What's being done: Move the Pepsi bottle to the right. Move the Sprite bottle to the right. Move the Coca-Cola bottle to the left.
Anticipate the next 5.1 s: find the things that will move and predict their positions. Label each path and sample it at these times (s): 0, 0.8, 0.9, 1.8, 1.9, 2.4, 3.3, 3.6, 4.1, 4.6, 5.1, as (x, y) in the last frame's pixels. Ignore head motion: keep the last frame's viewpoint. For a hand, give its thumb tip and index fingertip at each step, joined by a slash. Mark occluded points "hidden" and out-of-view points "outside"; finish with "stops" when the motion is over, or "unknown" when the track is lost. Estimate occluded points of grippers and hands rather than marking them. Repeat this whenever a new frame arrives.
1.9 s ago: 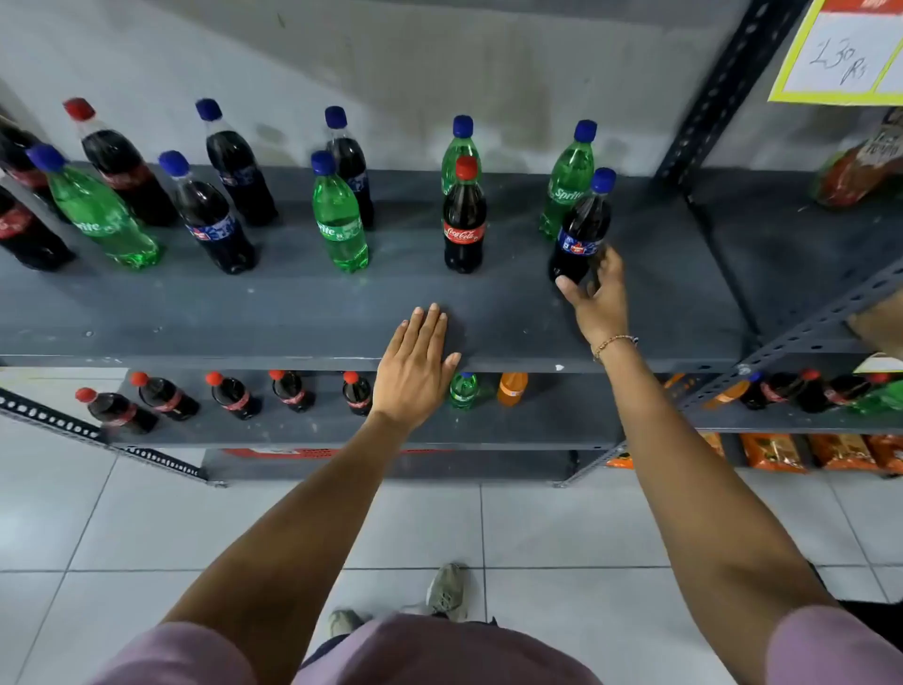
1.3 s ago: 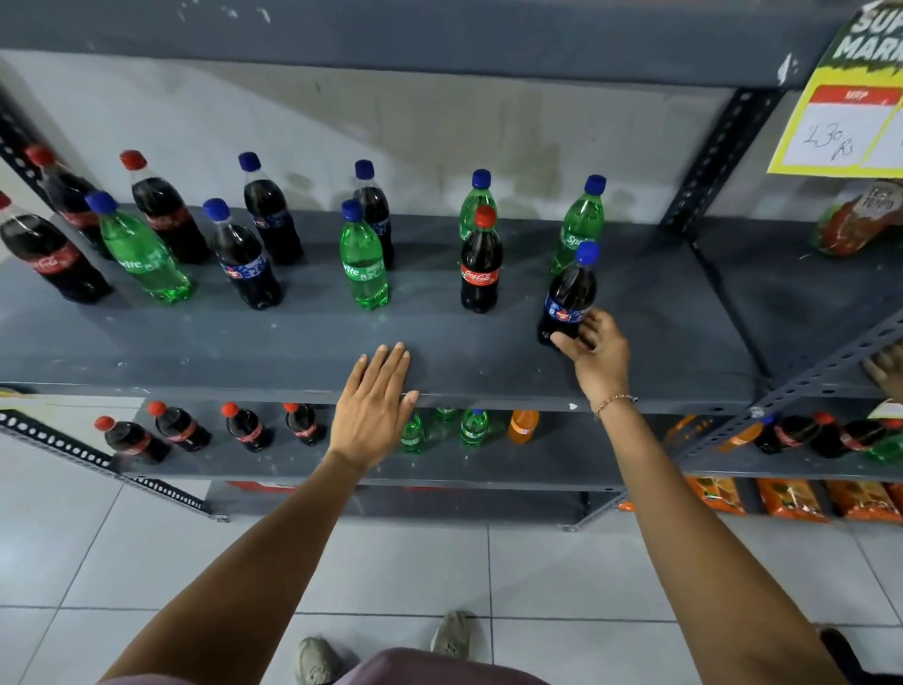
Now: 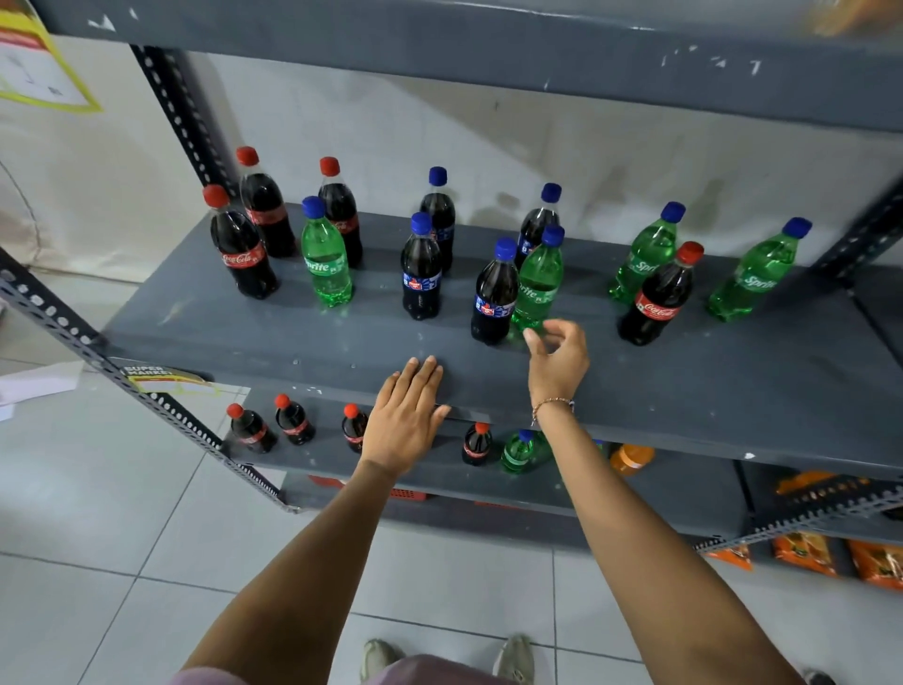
Pepsi bottle with blue cap: (495, 295) (495, 295) (495, 295) (495, 295) (495, 295) (495, 295) (541, 286) (542, 278) stops
green Sprite bottle: (538, 282) (593, 326) (633, 339) (757, 316) stops
Coca-Cola bottle with red cap: (660, 297) (660, 297) (660, 297) (660, 297) (660, 297) (660, 297) (660, 297) (660, 297) (660, 297) (630, 320) (386, 325)
left hand: (444, 397)/(429, 376) (495, 404)/(484, 377) (522, 403)/(507, 378) (578, 417)/(548, 388) (563, 414)/(534, 385) (466, 398)/(438, 375) (460, 396)/(435, 377) (460, 398)/(435, 375) (462, 398)/(435, 375) (454, 399)/(435, 376) (275, 374)/(255, 345)
right hand: (524, 330)/(546, 321) (593, 361)/(613, 334) (624, 375)/(646, 347) (748, 368)/(782, 342) (751, 387)/(778, 364) (544, 360)/(547, 346) (535, 325)/(552, 308) (544, 327)/(564, 314) (638, 335)/(674, 316) (602, 353)/(629, 331) (376, 361)/(402, 331)

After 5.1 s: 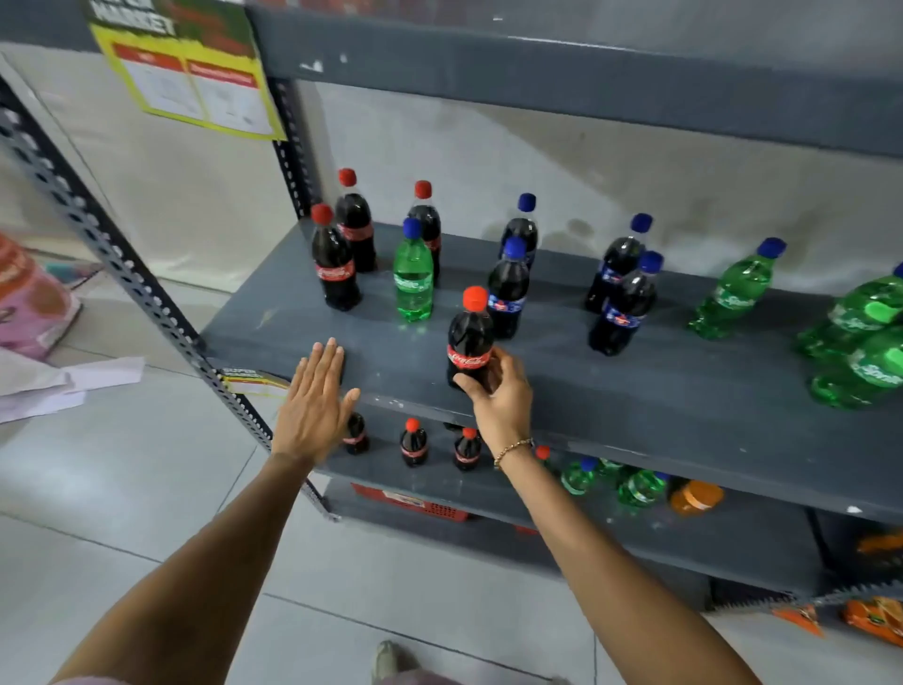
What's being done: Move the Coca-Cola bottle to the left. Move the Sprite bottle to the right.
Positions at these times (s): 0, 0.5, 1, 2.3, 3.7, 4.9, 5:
Coca-Cola bottle with red cap: (470, 343) (368, 304) (369, 305) (369, 305) (369, 305) (407, 276) (408, 277)
green Sprite bottle: (413, 274) (413, 274) (411, 275) (737, 372) (745, 334) stops
left hand: (359, 384)/(337, 354) (353, 379)/(337, 354) (353, 379)/(338, 354) (572, 431)/(545, 404) (355, 379)/(339, 355) (353, 303)/(314, 280) (360, 300)/(328, 275)
right hand: (456, 378)/(482, 350) (372, 329)/(394, 316) (397, 304)/(426, 293) (727, 393)/(748, 372) (391, 361)/(416, 331) (388, 314)/(419, 282) (392, 312)/(418, 284)

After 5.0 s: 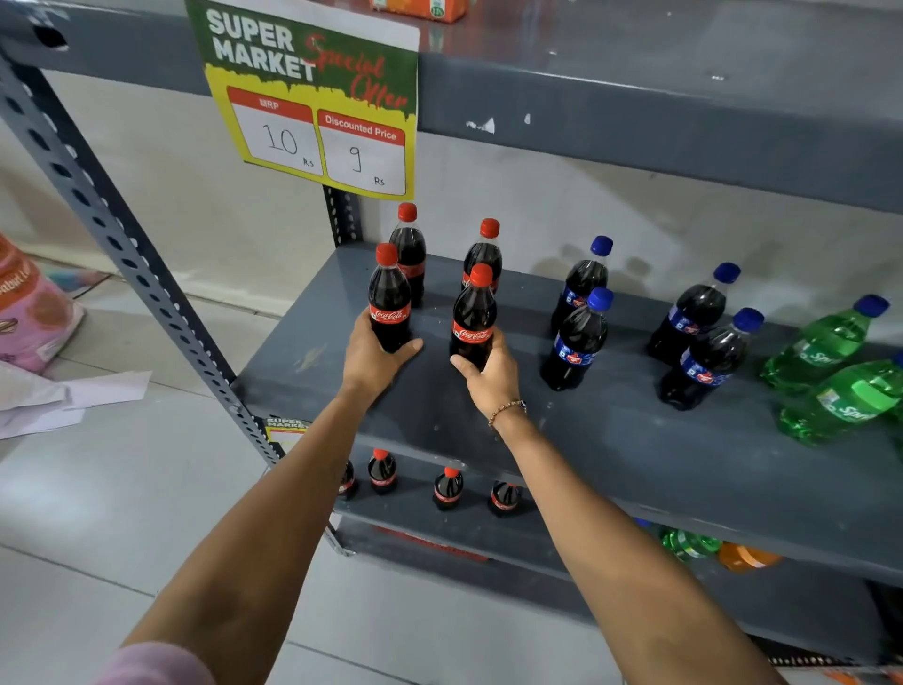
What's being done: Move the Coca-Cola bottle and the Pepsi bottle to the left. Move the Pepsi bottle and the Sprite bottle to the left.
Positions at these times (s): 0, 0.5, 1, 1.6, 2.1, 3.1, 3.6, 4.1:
left hand: (419, 342)/(381, 313) (415, 341)/(381, 312) (483, 377)/(445, 349) (481, 363)/(436, 338) (591, 396)/(551, 355) (582, 388)/(548, 381) (716, 416)/(663, 376) (700, 412)/(655, 380)
right hand: (454, 357)/(480, 326) (451, 360)/(480, 326) (542, 391)/(583, 379) (543, 380)/(582, 355) (680, 405)/(723, 394) (714, 417)/(748, 415) (801, 440)/(840, 413) (813, 440)/(846, 417)

